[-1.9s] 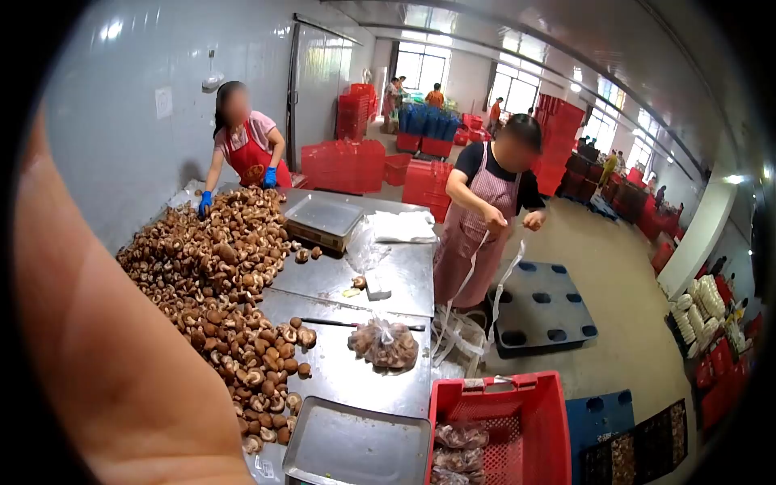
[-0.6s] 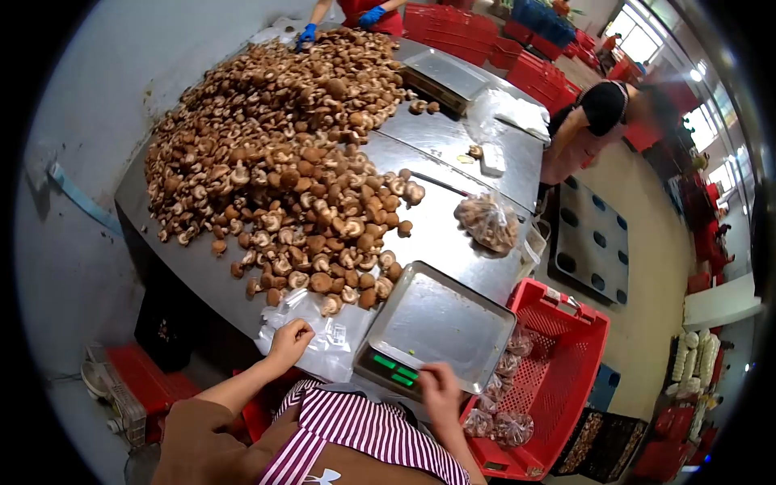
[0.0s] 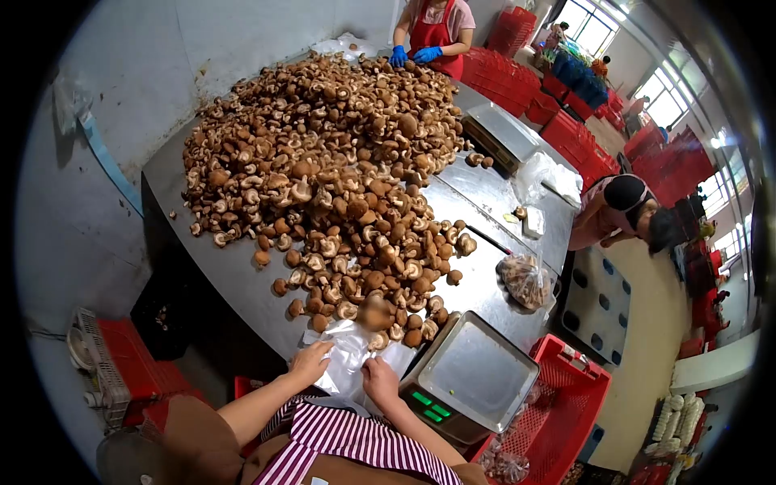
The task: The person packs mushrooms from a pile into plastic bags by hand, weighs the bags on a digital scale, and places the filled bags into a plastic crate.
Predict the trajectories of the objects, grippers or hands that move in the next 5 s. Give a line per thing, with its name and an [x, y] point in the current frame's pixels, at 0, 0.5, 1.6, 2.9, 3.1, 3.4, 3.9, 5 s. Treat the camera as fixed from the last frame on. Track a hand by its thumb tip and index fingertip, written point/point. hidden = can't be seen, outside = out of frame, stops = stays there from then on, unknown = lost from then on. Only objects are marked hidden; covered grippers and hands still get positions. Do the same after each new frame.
clear plastic bag for mushrooms: [346, 355] [367, 342] [372, 359] [373, 379] [373, 377] [357, 373] [345, 355] [320, 358]
left hand: [328, 360]/[332, 345] [332, 350]/[335, 346] [377, 340]/[367, 338] [359, 371]/[366, 367] [355, 366]/[358, 356] [342, 371]/[340, 365] [332, 367]/[333, 372] [293, 364]/[286, 342]
right hand: [364, 370]/[367, 368] [391, 371]/[393, 371] [394, 383]/[395, 380] [400, 383]/[403, 380] [395, 385]/[396, 381] [380, 385]/[381, 381] [359, 378]/[361, 370] [349, 351]/[348, 358]

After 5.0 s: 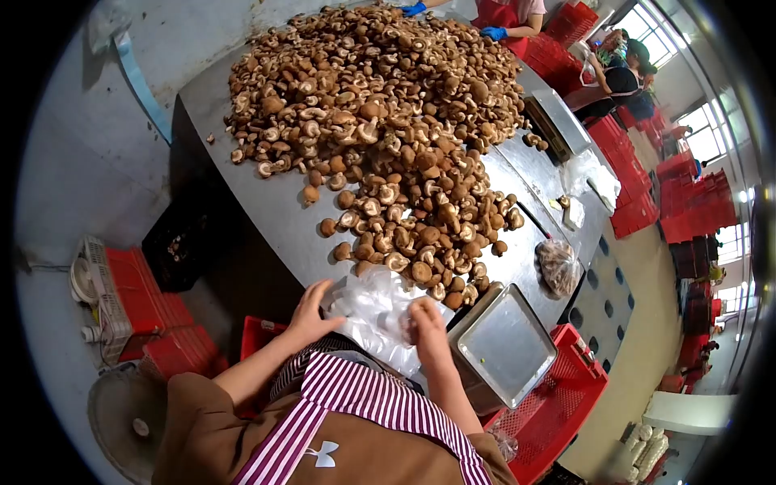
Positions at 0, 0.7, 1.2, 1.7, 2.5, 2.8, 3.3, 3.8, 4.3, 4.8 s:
clear plastic bag for mushrooms: [373, 309] [329, 303] [326, 302] [353, 327] [362, 326] [334, 317] [332, 290] [358, 256] [396, 225] [395, 216]
small shiitake mushroom: hidden hidden [371, 218] [358, 192] [157, 174] hidden hidden hidden hidden hidden
left hand: [338, 312]/[334, 287] [282, 286]/[283, 286] [261, 288]/[264, 301] [304, 325]/[310, 337] [318, 315]/[323, 323] [287, 291]/[293, 295] [275, 299]/[281, 302] [314, 211]/[325, 218] [376, 168]/[377, 183] [387, 175]/[379, 186]
right hand: [411, 305]/[408, 312] [366, 292]/[364, 299] [366, 219]/[370, 216] [363, 186]/[359, 185] [271, 259]/[267, 235] [358, 314]/[356, 303] [384, 261]/[368, 256] [415, 253]/[401, 258] [450, 204]/[435, 211] [430, 194]/[426, 208]

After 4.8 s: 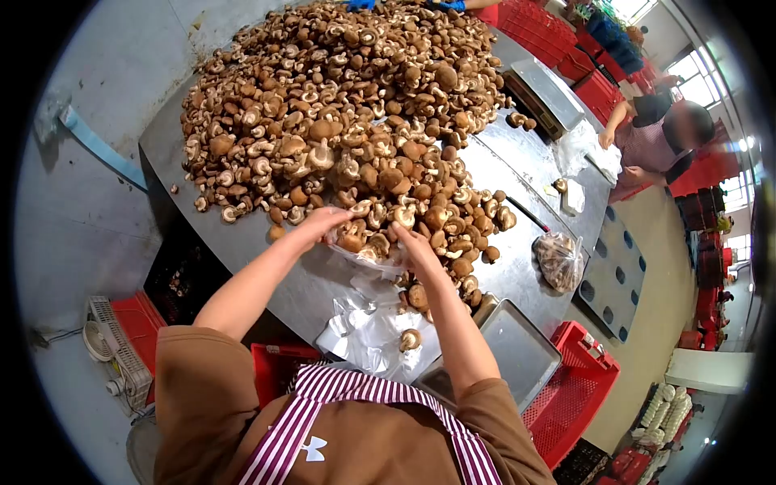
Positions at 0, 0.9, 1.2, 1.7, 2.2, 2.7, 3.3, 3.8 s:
clear plastic bag for mushrooms: [366, 246] [356, 287] [393, 311] [537, 390] [525, 388] [540, 400] stops
left hand: [348, 205]/[344, 215] [308, 268]/[321, 265] [337, 308]/[354, 297] [511, 382]/[530, 351] [504, 378]/[510, 356] outside outside [484, 351]/[479, 355]
right hand: [401, 217]/[402, 227] [425, 290]/[413, 284] [488, 317]/[478, 305] [584, 417]/[587, 406] [551, 417]/[561, 406] [557, 423]/[569, 409] [555, 423]/[561, 412] [554, 412]/[560, 402]

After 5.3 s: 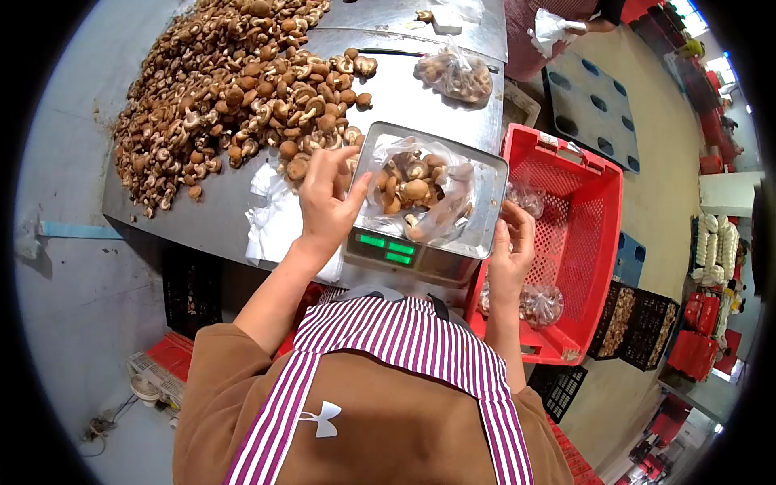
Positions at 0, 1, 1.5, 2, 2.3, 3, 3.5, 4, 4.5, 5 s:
clear plastic bag for mushrooms: [418, 190] [427, 187] [418, 191] [426, 191] [417, 197] [438, 200] [476, 236] [420, 198] [433, 222] [424, 207]
left hand: [368, 177]/[362, 151] [373, 172]/[373, 168] [373, 182]/[372, 177] [403, 213]/[396, 196] [393, 201]/[385, 190] [382, 184]/[382, 184] [445, 226]/[448, 223] [367, 144]/[369, 152] [380, 170]/[373, 183] [375, 143]/[377, 155]
right hand: [498, 223]/[506, 206] [395, 174]/[396, 174] [424, 198]/[416, 183] [422, 211]/[417, 200] [435, 209]/[438, 197] [493, 219]/[490, 213] [460, 200]/[445, 198] [414, 263]/[422, 259] [465, 201]/[451, 197] [453, 231]/[439, 226]

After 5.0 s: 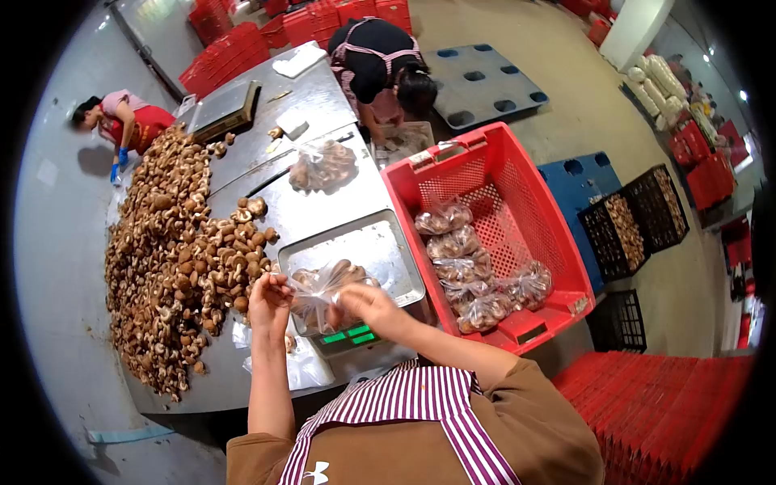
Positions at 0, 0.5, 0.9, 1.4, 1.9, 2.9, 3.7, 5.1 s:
clear plastic bag for mushrooms: [325, 297] [322, 292] [345, 272] [492, 257] [492, 262] hidden hidden hidden
clear plastic bag for mushrooms: hidden hidden hidden hidden hidden [261, 364] [271, 362] [235, 355]
left hand: [268, 275]/[274, 282] [266, 273]/[274, 271] [390, 322]/[395, 297] [386, 319]/[390, 298] [340, 317]/[343, 322] [256, 370]/[252, 364] [258, 367]/[255, 356] [230, 360]/[232, 357]
right hand: [343, 304]/[335, 306] [338, 313]/[340, 308] [366, 298]/[366, 265] [503, 234]/[494, 222] [494, 244]/[493, 239] [263, 361]/[260, 355] [275, 350]/[277, 346] [241, 340]/[239, 337]

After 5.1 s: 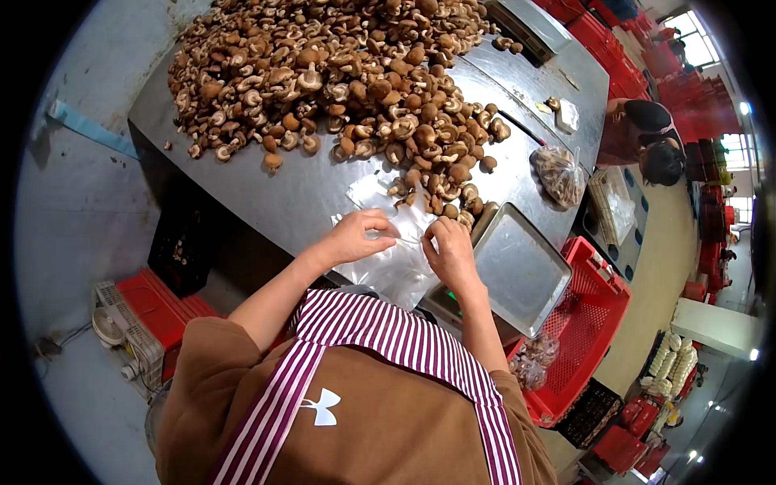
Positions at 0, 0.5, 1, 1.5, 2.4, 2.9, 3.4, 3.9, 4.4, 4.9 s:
clear plastic bag for mushrooms: [403, 242] [403, 242] [410, 224] [397, 243] [397, 224] [375, 199] [373, 176] [397, 152] [393, 150] [391, 168]
left hand: [392, 241]/[393, 237] [392, 229]/[386, 236] [406, 227]/[403, 246] [349, 228]/[343, 237] [332, 215]/[343, 202] [303, 199]/[305, 208] [326, 145]/[336, 146] [353, 107]/[361, 121] [363, 100]/[364, 119] [374, 144]/[387, 131]
right hand: [428, 239]/[433, 238] [418, 237]/[423, 232] [397, 247]/[399, 248] [475, 224]/[466, 228] [458, 230]/[461, 216] [447, 183]/[434, 173] [427, 161]/[420, 163] [448, 119]/[435, 133] [428, 106]/[430, 120] [419, 129]/[413, 137]

